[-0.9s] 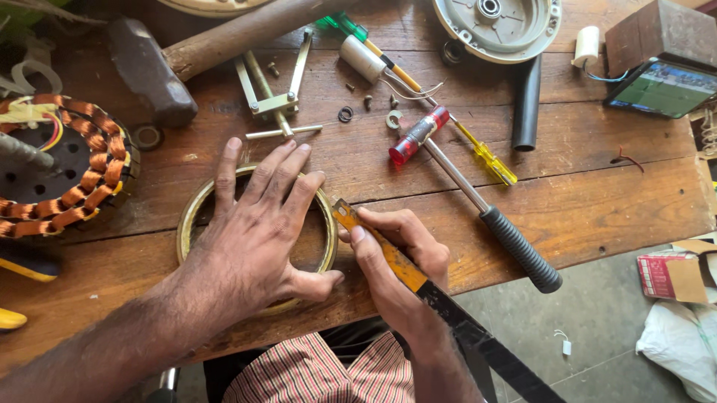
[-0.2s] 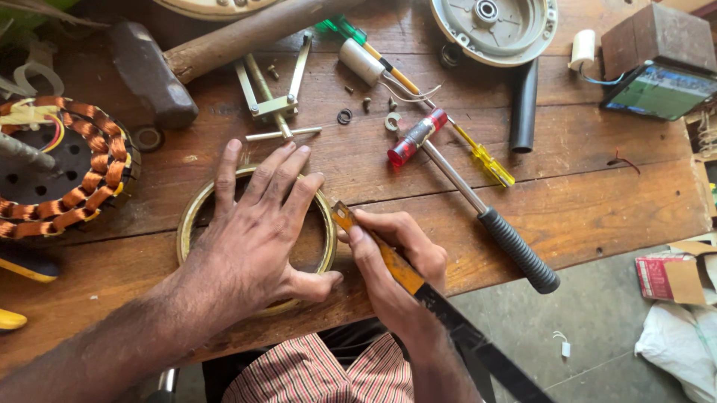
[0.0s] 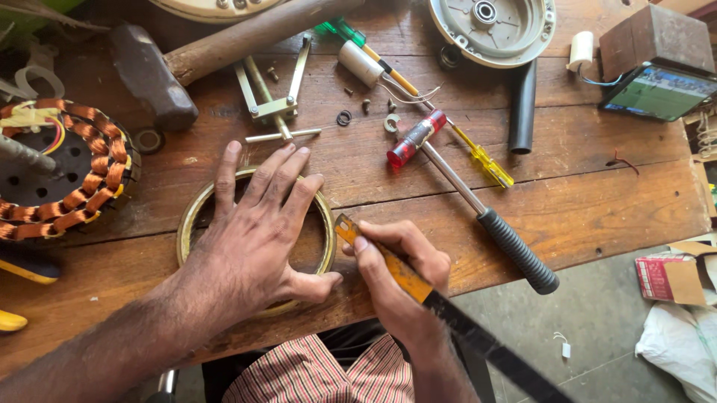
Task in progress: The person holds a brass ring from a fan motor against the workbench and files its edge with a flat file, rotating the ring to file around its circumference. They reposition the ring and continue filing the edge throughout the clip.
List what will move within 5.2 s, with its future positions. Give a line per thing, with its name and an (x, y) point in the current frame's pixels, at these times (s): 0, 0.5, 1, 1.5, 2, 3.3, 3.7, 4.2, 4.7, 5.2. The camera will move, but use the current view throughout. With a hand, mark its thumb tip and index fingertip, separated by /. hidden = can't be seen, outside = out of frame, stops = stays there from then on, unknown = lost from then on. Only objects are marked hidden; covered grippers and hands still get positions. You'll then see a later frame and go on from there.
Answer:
flat black file blade with orange end: (466, 328) (462, 329) (461, 330) (459, 331) (460, 332) (458, 335) (455, 324) (462, 323) (470, 309) (467, 309)
right hand: (363, 241)/(362, 227) (361, 240)/(362, 224) (360, 240)/(361, 224) (359, 239)/(361, 223) (359, 240)/(362, 224) (360, 240)/(361, 224) (363, 236)/(364, 222) (364, 235)/(365, 222) (368, 227)/(369, 217) (365, 223)/(366, 212)

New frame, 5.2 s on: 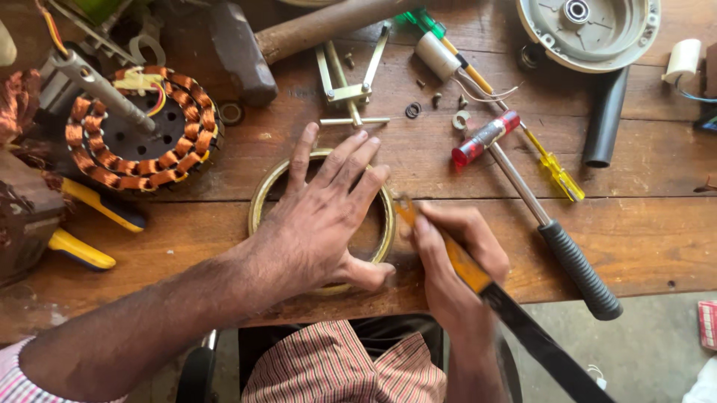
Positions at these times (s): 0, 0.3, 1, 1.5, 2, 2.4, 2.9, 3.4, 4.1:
flat black file blade with orange end: (520, 322) (516, 314) (531, 314) (534, 314) (536, 321) (533, 329) (535, 317) stops

